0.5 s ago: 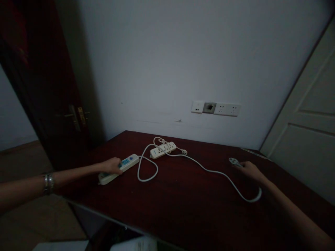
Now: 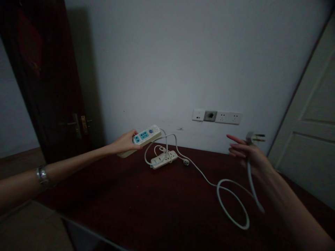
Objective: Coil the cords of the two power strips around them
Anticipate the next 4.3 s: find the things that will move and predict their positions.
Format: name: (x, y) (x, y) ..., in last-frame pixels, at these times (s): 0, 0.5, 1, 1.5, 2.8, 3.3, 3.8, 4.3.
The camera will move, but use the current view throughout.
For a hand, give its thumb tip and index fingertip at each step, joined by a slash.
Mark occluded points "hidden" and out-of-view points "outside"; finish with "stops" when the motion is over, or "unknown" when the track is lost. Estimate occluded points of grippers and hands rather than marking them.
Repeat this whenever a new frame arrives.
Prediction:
white power strip with blue sockets and grey cord: (140, 140) (171, 136) (159, 116) (164, 122) (189, 132) (173, 129) (194, 161) (199, 148)
left hand: (141, 148)/(138, 138) (171, 147)/(167, 135) (162, 117)/(158, 118) (157, 127)/(171, 127) (188, 139)/(191, 133) (177, 134)/(172, 128) (190, 171)/(196, 163) (193, 158)/(200, 142)
right hand: (230, 144)/(226, 136) (210, 135)/(202, 134) (214, 146)/(217, 159) (217, 150)/(220, 158) (211, 136)/(205, 132) (190, 160)/(192, 165) (229, 140)/(233, 150) (219, 139)/(219, 147)

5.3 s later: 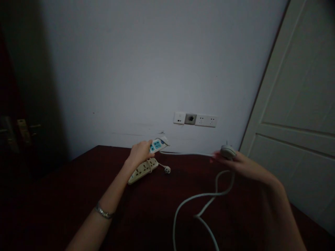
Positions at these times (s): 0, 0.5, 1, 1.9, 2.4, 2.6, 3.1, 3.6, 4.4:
white power strip with blue sockets and grey cord: (154, 148) (176, 190) (165, 145) (175, 176) (176, 171) (175, 170) (169, 157) (183, 173) (177, 147)
left hand: (153, 155)/(152, 145) (160, 205)/(178, 186) (165, 153)/(168, 141) (170, 187)/(176, 172) (172, 184)/(176, 167) (175, 180)/(173, 168) (172, 158)/(172, 160) (180, 185)/(184, 169) (176, 158)/(175, 142)
right hand: (214, 158)/(212, 161) (219, 141)/(217, 145) (202, 150)/(205, 159) (194, 173)/(197, 174) (197, 170)/(199, 170) (193, 180)/(194, 179) (202, 184)/(204, 181) (198, 177)/(198, 175) (188, 155)/(187, 162)

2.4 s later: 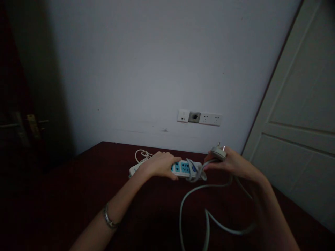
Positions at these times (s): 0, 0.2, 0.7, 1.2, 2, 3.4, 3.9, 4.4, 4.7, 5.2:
white power strip with blue sockets and grey cord: (181, 169) (180, 167) (174, 154) (188, 170) (182, 145) (205, 199) (186, 154) (156, 129) (137, 122) (150, 124)
left hand: (177, 181)/(181, 165) (180, 177)/(178, 165) (177, 155)/(176, 158) (185, 182)/(189, 167) (182, 155)/(180, 140) (192, 208)/(197, 192) (182, 167)/(184, 142) (160, 132)/(152, 121) (141, 124)/(132, 117) (152, 126)/(146, 119)
right hand: (203, 168)/(204, 168) (200, 178)/(200, 176) (208, 182)/(210, 179) (204, 175)/(204, 172) (193, 153)/(192, 160) (198, 156)/(194, 158) unknown

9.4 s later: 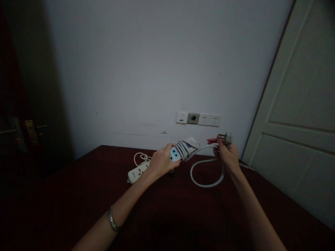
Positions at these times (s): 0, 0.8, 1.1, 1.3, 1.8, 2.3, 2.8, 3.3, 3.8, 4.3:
white power strip with blue sockets and grey cord: (180, 152) (184, 153) (184, 151) (183, 153) (177, 162) (183, 150) (170, 143) (172, 147) (187, 187) (197, 155)
left hand: (179, 161)/(174, 146) (182, 166)/(179, 148) (176, 154)/(175, 145) (175, 153)/(175, 148) (172, 148)/(169, 151) (171, 146)/(171, 157) (159, 141)/(161, 146) (168, 149)/(163, 152) (176, 180)/(174, 173) (173, 153)/(173, 158)
right hand: (216, 137)/(208, 141) (201, 142)/(204, 148) (205, 140)/(206, 145) (203, 142)/(205, 148) (196, 145)/(196, 149) (202, 142)/(203, 146) (200, 164)/(216, 172) (189, 163)/(183, 164) (193, 161)/(191, 162) (191, 149)/(184, 151)

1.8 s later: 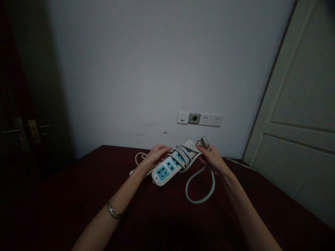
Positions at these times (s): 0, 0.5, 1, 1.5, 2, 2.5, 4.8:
white power strip with blue sockets and grey cord: (177, 162) (183, 150) (170, 143) (172, 147) (186, 187) (196, 155) (188, 147)
left hand: (171, 148)/(168, 151) (170, 147)/(170, 157) (159, 141)/(161, 146) (167, 149)/(163, 152) (175, 180)/(173, 173) (172, 153)/(173, 158) (163, 141)/(166, 152)
right hand: (195, 145)/(196, 149) (202, 143)/(203, 147) (200, 164)/(215, 173) (188, 163)/(182, 164) (192, 161)/(190, 162) (191, 150)/(184, 151) (193, 149)/(186, 153)

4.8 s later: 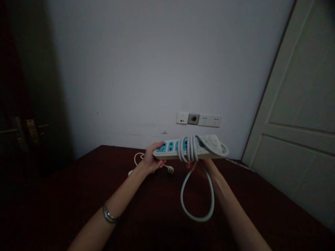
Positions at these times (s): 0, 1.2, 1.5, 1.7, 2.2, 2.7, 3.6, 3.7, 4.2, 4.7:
white power strip with blue sockets and grey cord: (188, 148) (180, 181) (184, 230) (192, 227) (176, 132) (169, 145) (197, 148) (187, 138) (179, 140) (186, 145)
left hand: (163, 142)/(166, 153) (176, 176)/(170, 172) (171, 205)/(174, 199) (170, 198)/(177, 194) (157, 135)/(162, 141) (162, 146)/(159, 149) (172, 146)/(177, 156) (168, 142)/(175, 150) (168, 148)/(172, 150) (176, 149)/(181, 155)
right hand: (192, 149)/(186, 154) (210, 172)/(202, 184) (267, 137)/(246, 152) (244, 140)/(235, 147) (211, 152)/(213, 160) (178, 166)/(184, 172) (199, 143)/(191, 146) (197, 143)/(190, 144) (188, 152)/(187, 150) (187, 153)/(187, 146)

